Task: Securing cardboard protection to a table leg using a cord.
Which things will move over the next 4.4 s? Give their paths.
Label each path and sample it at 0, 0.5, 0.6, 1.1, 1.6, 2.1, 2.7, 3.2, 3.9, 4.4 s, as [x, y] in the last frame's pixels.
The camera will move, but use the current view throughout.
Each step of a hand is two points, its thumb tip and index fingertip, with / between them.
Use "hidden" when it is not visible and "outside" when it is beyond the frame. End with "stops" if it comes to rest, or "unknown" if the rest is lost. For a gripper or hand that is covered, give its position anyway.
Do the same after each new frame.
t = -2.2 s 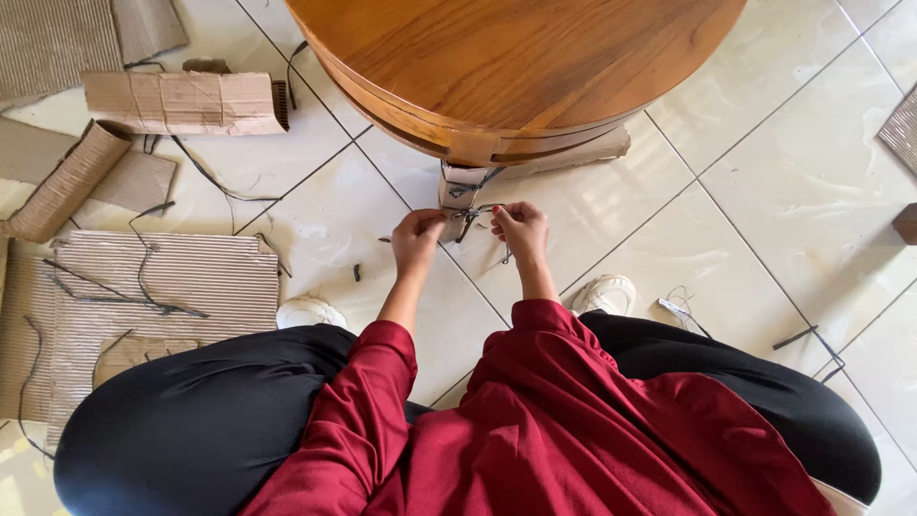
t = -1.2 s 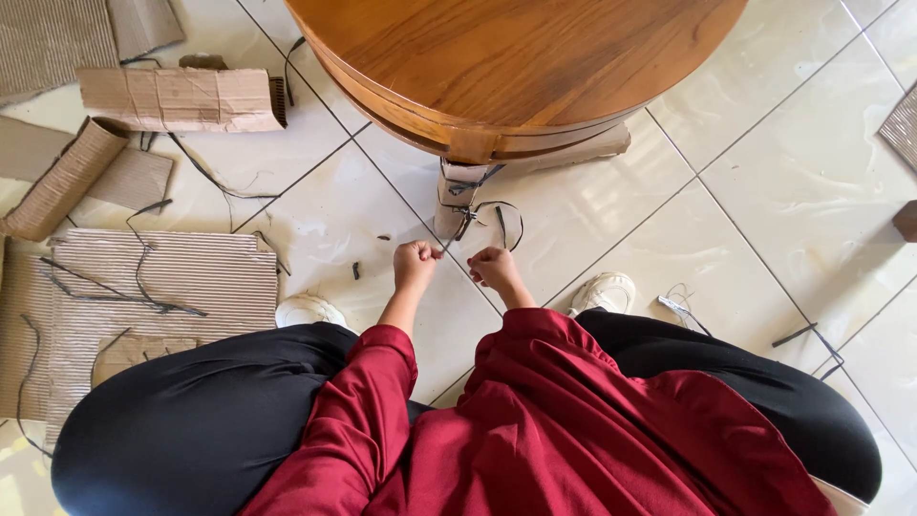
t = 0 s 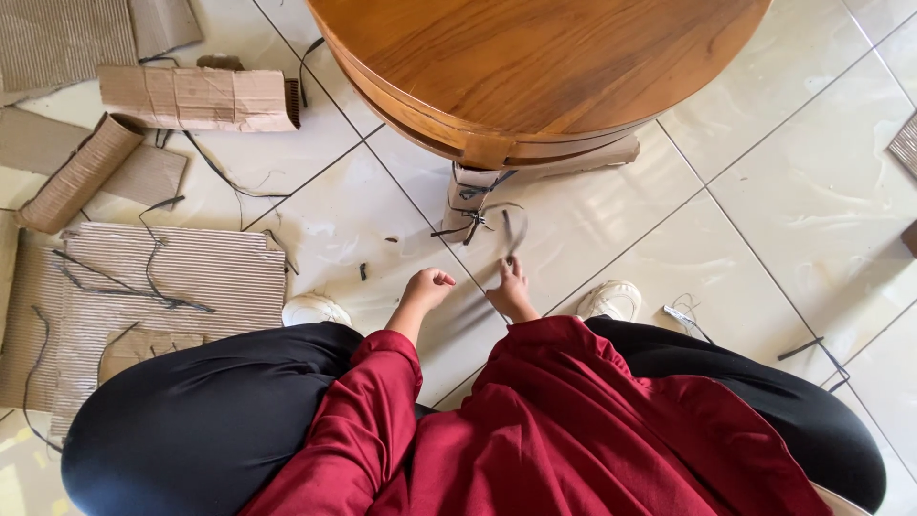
short black cord: [494, 218] [458, 250] [452, 249] [482, 249] [473, 243] [468, 239] [465, 252] [466, 255] [467, 248] [466, 245]
left hand: [448, 290]/[452, 287] [454, 273]/[449, 260] [444, 258]/[448, 258] [407, 241]/[413, 234] [446, 182]/[458, 172] [404, 233]/[402, 220] [455, 268]/[455, 274] [471, 288]/[471, 286] [460, 256]/[459, 259] [458, 253]/[455, 256]
right hand: [487, 295]/[500, 259] [459, 301]/[456, 297] [459, 290]/[454, 283] [541, 213]/[551, 209] [495, 211]/[496, 209] [493, 235]/[487, 220] [474, 261]/[473, 258] [459, 264]/[462, 261] [470, 264]/[473, 261] [460, 266]/[468, 261]

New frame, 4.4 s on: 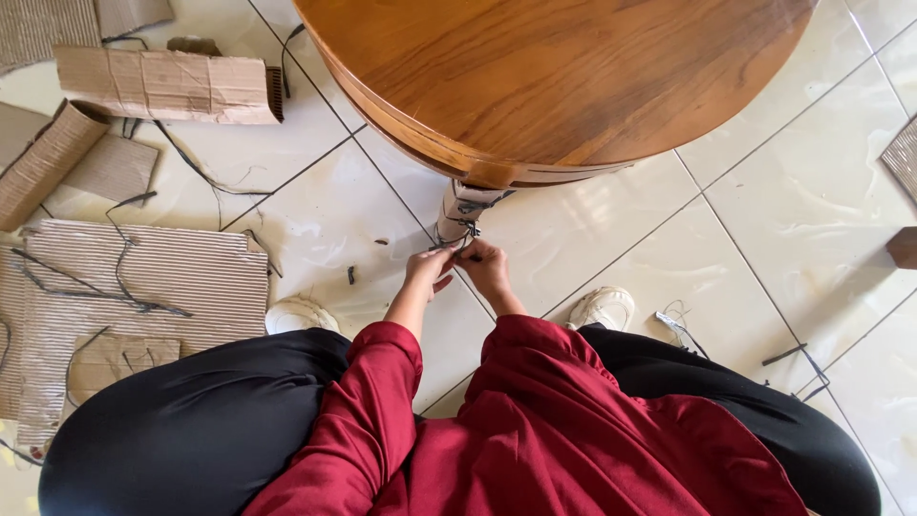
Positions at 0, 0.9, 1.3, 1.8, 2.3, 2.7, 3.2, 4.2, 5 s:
right hand: [454, 261]/[463, 256] [486, 238]/[486, 234] [484, 240]/[482, 237] [467, 253]/[469, 256] [462, 259]/[467, 257] [455, 258]/[458, 251] [470, 248]/[469, 252] [459, 267]/[467, 257] [466, 261]/[471, 253]

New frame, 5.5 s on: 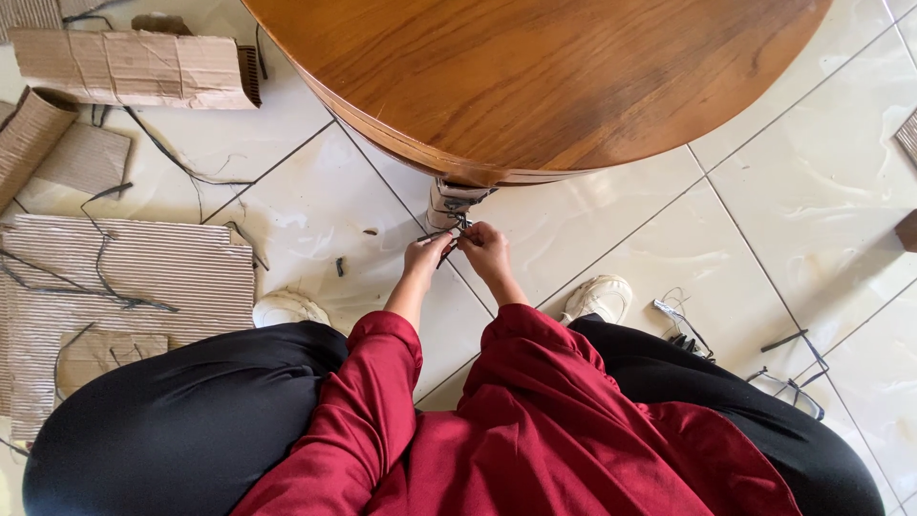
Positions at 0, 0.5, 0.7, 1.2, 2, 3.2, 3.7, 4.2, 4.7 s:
short black cord: [454, 236] [455, 222] [452, 224] [444, 221] [442, 209] [448, 207] [450, 214] [468, 272] [432, 410]
left hand: [451, 236]/[448, 238] [451, 241]/[448, 245] [452, 242]/[448, 245] [451, 241]/[450, 244] [445, 243]/[441, 243] [438, 245]/[433, 244] [428, 234]/[425, 237] [440, 270]/[442, 265] [431, 281]/[437, 277]
right hand: [459, 244]/[461, 236] [459, 247]/[459, 241] [458, 245]/[458, 240] [455, 242]/[456, 242] [452, 244]/[457, 227] [449, 242]/[455, 231] [475, 237]/[481, 234] [479, 266]/[478, 261] [474, 281]/[472, 276]

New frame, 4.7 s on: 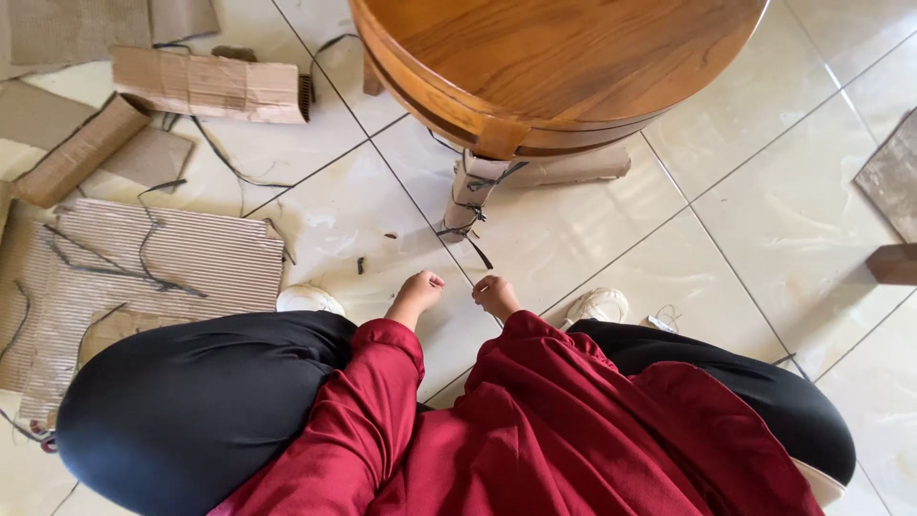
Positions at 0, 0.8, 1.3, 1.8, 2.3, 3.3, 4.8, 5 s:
round wooden chair: [552, 57] [552, 57] [553, 33] [494, 13] [438, 36] [434, 22] outside [472, 4]
rolled cardboard sleeve: [570, 168] [570, 168] [570, 168] [570, 168] [570, 168] [468, 227] [588, 209] [581, 221]
left hand: [437, 290]/[442, 289] [449, 279]/[451, 276] [438, 155]/[443, 130] [414, 131]/[369, 110] [305, 135]/[291, 118] [468, 221]/[446, 214] [398, 179]/[413, 147] [385, 161]/[404, 137]
right hand: [475, 297]/[473, 293] [488, 255]/[490, 256] [655, 136]/[616, 108] [529, 158]/[522, 148] [402, 232]/[395, 212] [474, 260]/[478, 238] [638, 166]/[628, 145] [634, 185]/[625, 163]

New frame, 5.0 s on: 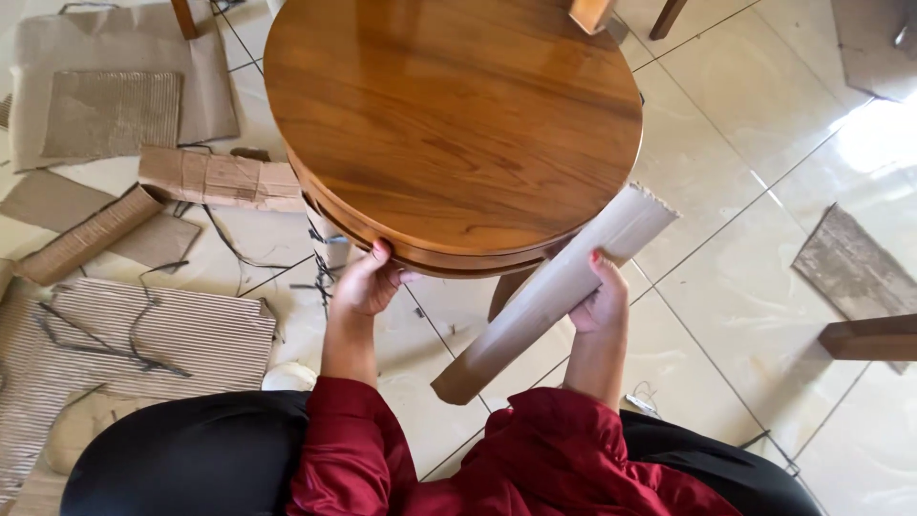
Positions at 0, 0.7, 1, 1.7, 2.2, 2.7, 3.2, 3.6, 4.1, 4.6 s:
round wooden chair: [453, 118] [442, 112] [457, 151] stops
rolled cardboard sleeve: [556, 294] [489, 298] [526, 285] [480, 317] [462, 314] [448, 309] [468, 267] [451, 302] stops
long black cord: [356, 246] [356, 246] [356, 246] [356, 246] [356, 246] [356, 246] [356, 246] [356, 246] [356, 246] [378, 306]
left hand: [376, 243]/[393, 222] [302, 182]/[301, 175] [402, 271]/[399, 270] [501, 336]/[475, 292] [469, 321]/[460, 302] [436, 286]/[442, 283] [423, 265]/[419, 250] [403, 283]/[392, 267] [378, 286]/[362, 258] [426, 383]/[426, 382]
right hand: [599, 262]/[590, 243] [498, 284]/[507, 247] [522, 293]/[533, 257] [472, 323]/[472, 289] [458, 327]/[463, 275] [467, 338]/[462, 280] [500, 259]/[523, 238] [477, 310]/[500, 296] [468, 373]/[478, 363] [445, 377]/[452, 372]

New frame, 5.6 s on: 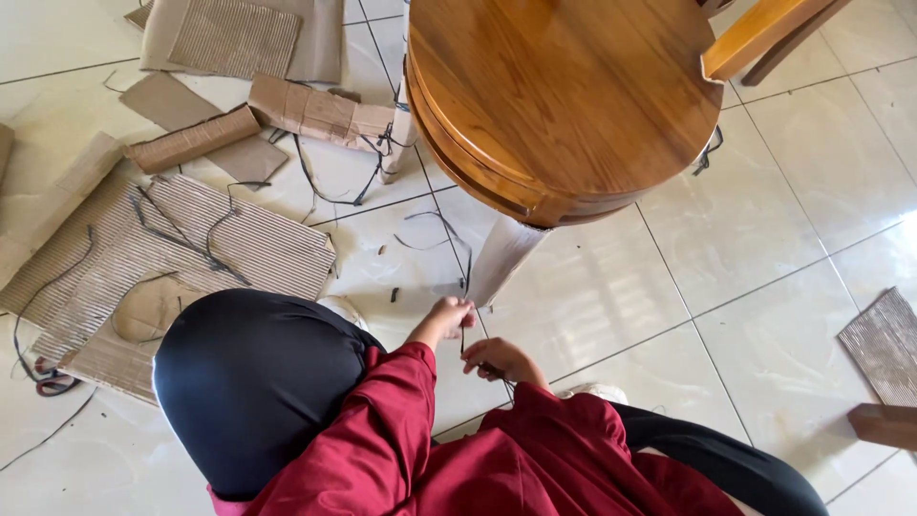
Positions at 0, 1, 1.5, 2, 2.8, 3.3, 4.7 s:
long black cord: [464, 287] [463, 306] [687, 214] [655, 91] [530, 105] [508, 135] [508, 135]
left hand: [470, 300]/[469, 305] [474, 329]/[469, 320] [450, 326]/[446, 323] [443, 334]/[447, 333] [440, 353]/[447, 357] [482, 355]/[478, 349] [337, 368]/[313, 355]
right hand: [471, 360]/[464, 357] [477, 341]/[473, 320] [708, 232]/[712, 231] [549, 136]/[539, 117] [560, 167]/[566, 130] [547, 128]/[577, 97] [296, 348]/[283, 332]

